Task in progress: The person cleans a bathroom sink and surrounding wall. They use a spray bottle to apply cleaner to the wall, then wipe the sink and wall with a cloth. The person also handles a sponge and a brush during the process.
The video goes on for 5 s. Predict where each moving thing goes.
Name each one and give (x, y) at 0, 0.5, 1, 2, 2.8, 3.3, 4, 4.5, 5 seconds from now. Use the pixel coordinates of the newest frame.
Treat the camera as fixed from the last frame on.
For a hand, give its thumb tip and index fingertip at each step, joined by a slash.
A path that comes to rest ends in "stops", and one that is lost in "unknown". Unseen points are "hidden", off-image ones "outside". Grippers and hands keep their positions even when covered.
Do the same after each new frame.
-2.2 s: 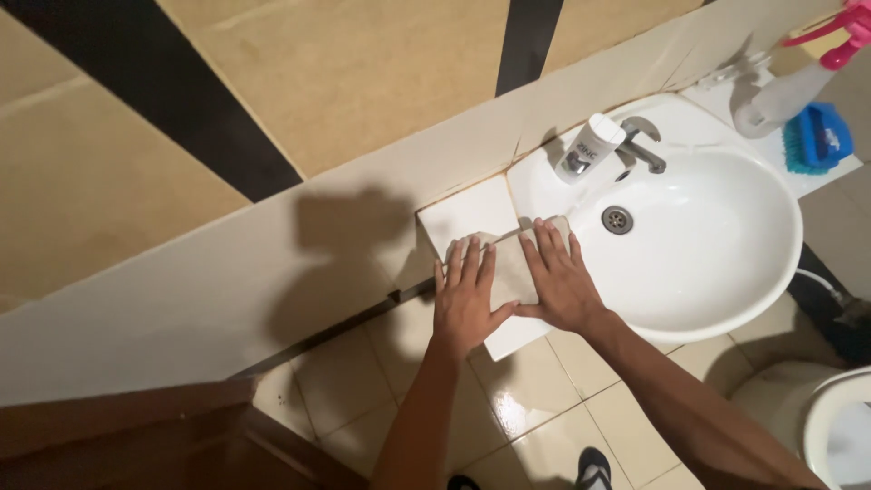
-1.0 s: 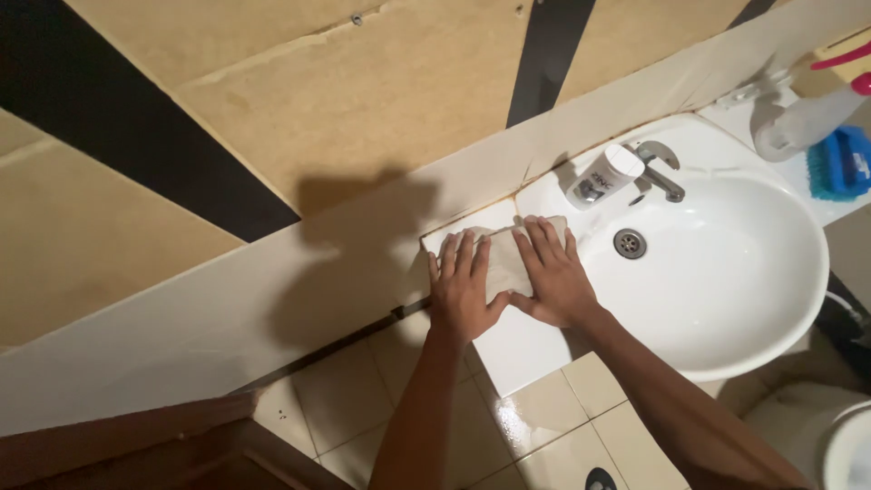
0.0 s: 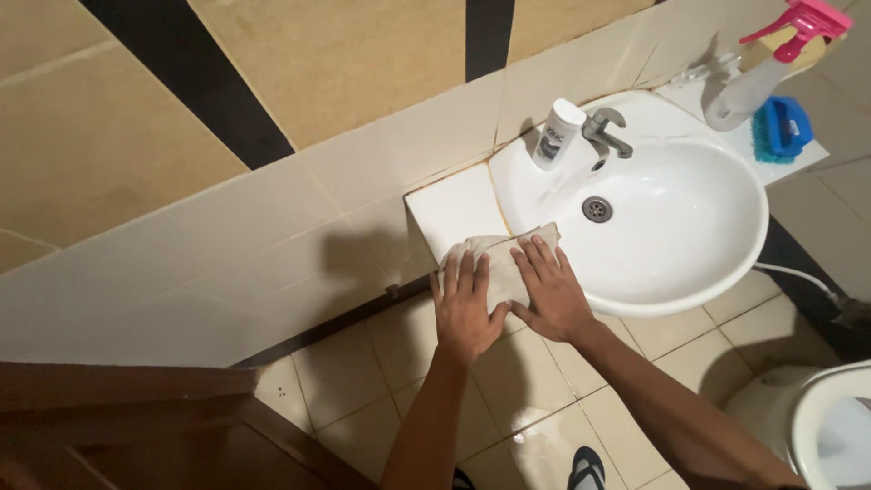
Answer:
off-white cleaning cloth: (502, 272) (508, 271) (503, 253) (504, 233) (563, 279) (633, 295) (698, 281) (685, 290) (648, 299)
left hand: (507, 303)/(484, 256) (513, 298)/(489, 260) (503, 268)/(487, 234) (500, 236)/(488, 210) (565, 313)/(553, 252) (629, 324)/(628, 268) (699, 310)/(688, 262) (692, 319)/(684, 267) (646, 320)/(648, 272)
right hand: (512, 306)/(517, 249) (513, 297)/(527, 250) (506, 261)/(521, 220) (504, 233)/(510, 201) (574, 303)/(582, 265) (645, 315)/(652, 284) (718, 320)/(709, 255) (690, 321)/(685, 259) (644, 317)/(646, 270)

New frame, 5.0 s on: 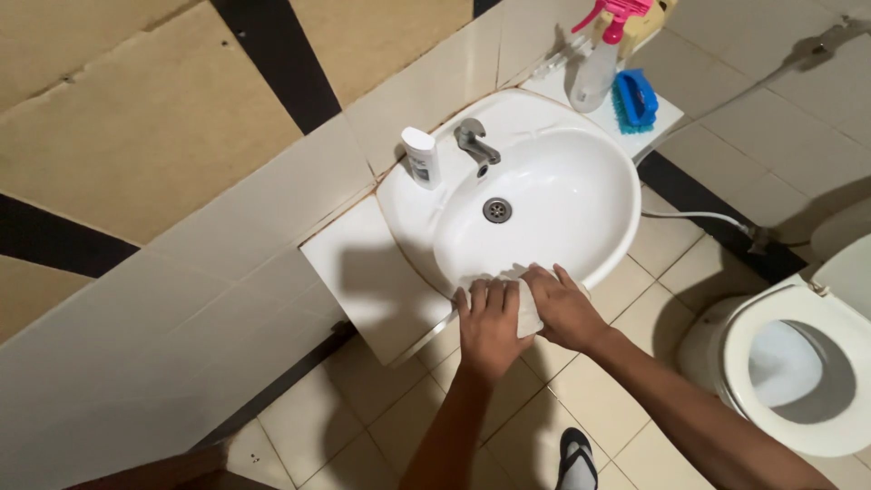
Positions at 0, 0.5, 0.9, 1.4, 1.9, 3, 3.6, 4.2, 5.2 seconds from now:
off-white cleaning cloth: (527, 306) (518, 305) (512, 307) (514, 309) (513, 305) (521, 291) (551, 284) (586, 263) (618, 229)
left hand: (526, 328)/(512, 284) (523, 325)/(505, 284) (521, 326)/(499, 288) (524, 323)/(500, 290) (516, 323)/(498, 286) (542, 315)/(506, 272) (565, 309)/(537, 265) (605, 285)/(576, 249) (638, 251)/(602, 219)
right hand: (533, 321)/(524, 276) (523, 328)/(510, 286) (519, 330)/(504, 291) (522, 335)/(503, 288) (523, 331)/(510, 284) (533, 309)/(525, 280) (572, 301)/(555, 269) (604, 268)/(584, 251) (635, 233)/(616, 213)

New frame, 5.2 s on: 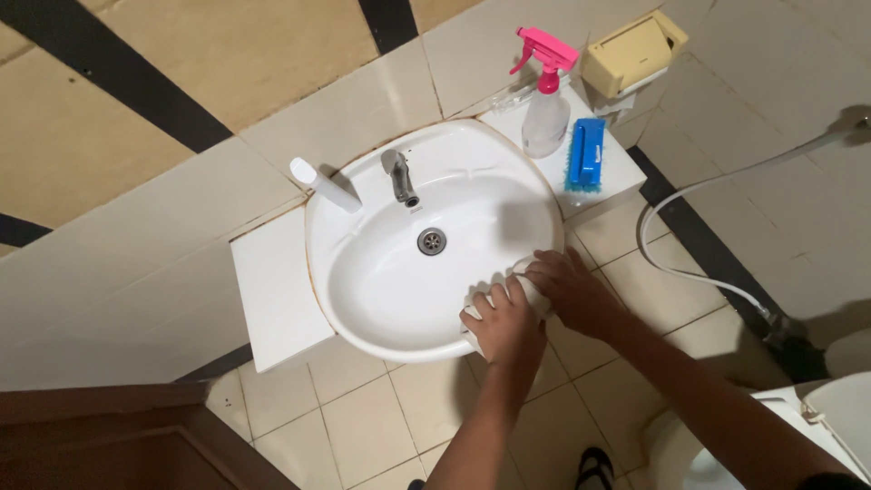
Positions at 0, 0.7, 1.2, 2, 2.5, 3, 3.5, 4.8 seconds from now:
off-white cleaning cloth: (527, 293) (490, 323) (408, 339) (297, 355) (279, 342) (291, 350) (310, 389) outside
left hand: (541, 321)/(509, 279) (507, 344)/(470, 300) (397, 348)/(382, 321) (281, 381)/(273, 329) (292, 362)/(258, 316) (278, 386)/(257, 330) (314, 425)/(285, 366) outside
right hand: (550, 300)/(529, 275) (499, 354)/(482, 290) (418, 362)/(410, 308) (308, 347)/(274, 322) (295, 354)/(264, 315) (308, 343)/(274, 326) (341, 388)/(303, 355) outside

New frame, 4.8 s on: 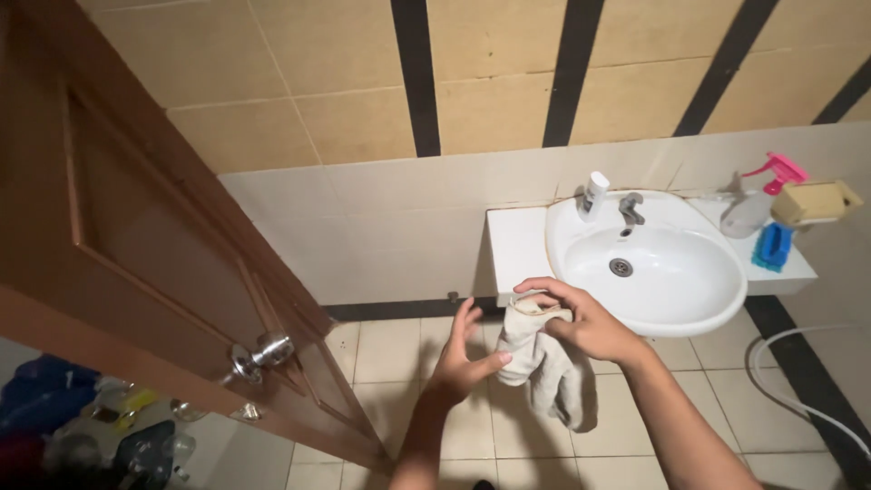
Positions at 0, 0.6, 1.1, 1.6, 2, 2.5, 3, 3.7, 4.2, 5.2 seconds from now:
off-white cleaning cloth: (542, 357) (582, 411) outside (584, 474) (533, 425) (491, 384) (502, 304) (529, 184) (528, 164) (530, 225)
left hand: (505, 357)/(469, 302) (530, 386)/(519, 378) (580, 447)/(569, 436) (539, 428)/(540, 408) (472, 384)/(473, 374) (442, 337)/(445, 326) (461, 264)/(466, 255) (497, 154)/(499, 148) (497, 122)/(498, 119) (497, 212)/(500, 208)
right hand: (552, 332)/(518, 292) (646, 385)/(627, 339) (710, 444)/(719, 386) (681, 417)/(678, 399) (610, 389)/(610, 374) (560, 354)/(541, 328) (565, 274)/(554, 257) (586, 159)/(576, 146) (583, 132)/(573, 119) (570, 214)/(562, 209)

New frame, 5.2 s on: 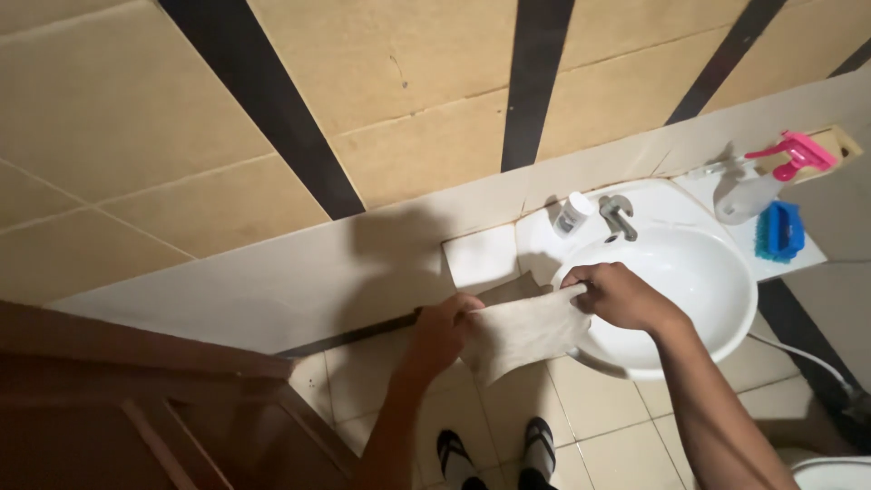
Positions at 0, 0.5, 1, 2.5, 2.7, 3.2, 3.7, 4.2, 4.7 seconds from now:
off-white cleaning cloth: (527, 328) (523, 316) (511, 302) (508, 291) (509, 291) (508, 296) (472, 267) (391, 192) (324, 89)
left hand: (476, 316)/(478, 305) (491, 311)/(484, 298) (504, 376)/(497, 314) (494, 328)/(486, 275) (493, 326)/(487, 279) (486, 312)/(482, 289) (443, 288)/(441, 258) (352, 228)/(341, 183) (281, 125)/(264, 75)
right hand: (581, 303)/(565, 292) (553, 287)/(546, 268) (563, 342)/(524, 300) (528, 323)/(514, 272) (530, 320)/(513, 271) (531, 320)/(516, 280) (518, 278)/(482, 244) (449, 215)/(399, 167) (370, 109)/(334, 68)

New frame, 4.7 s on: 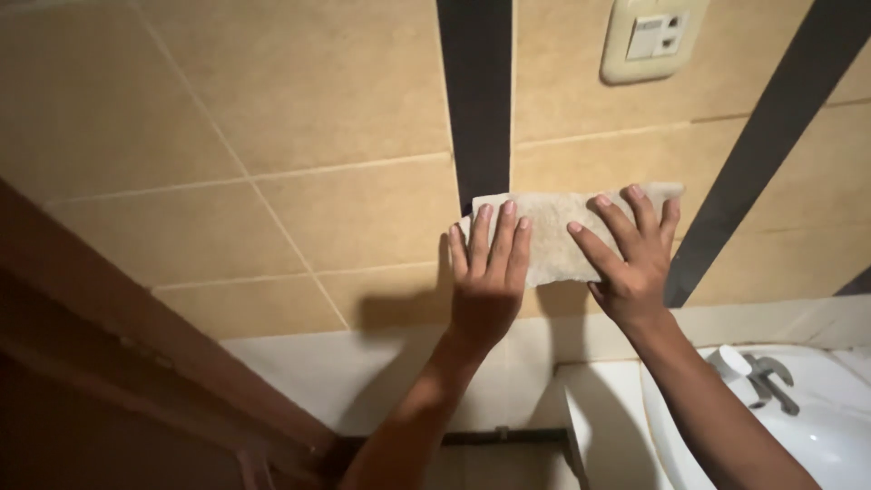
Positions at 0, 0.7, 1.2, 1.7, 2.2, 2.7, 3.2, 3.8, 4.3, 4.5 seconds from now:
off-white cleaning cloth: (558, 235) (549, 213) (547, 222) (545, 227) (536, 227) (528, 202) (508, 212) (477, 229) (497, 227) (507, 223)
left hand: (516, 254)/(521, 220) (533, 235)/(515, 196) (527, 238)/(508, 197) (508, 235)/(518, 206) (500, 226)/(506, 202) (492, 199)/(494, 173) (469, 216)/(472, 190) (435, 234)/(439, 208) (460, 230)/(463, 204) (473, 227)/(475, 199)
right hand: (581, 253)/(574, 224) (557, 247)/(588, 189) (563, 224)/(579, 183) (542, 258)/(565, 201) (571, 235)/(562, 202) (558, 220)/(556, 174) (532, 233)/(534, 186) (515, 243)/(502, 204) (524, 241)/(520, 203) (533, 242)/(532, 200)

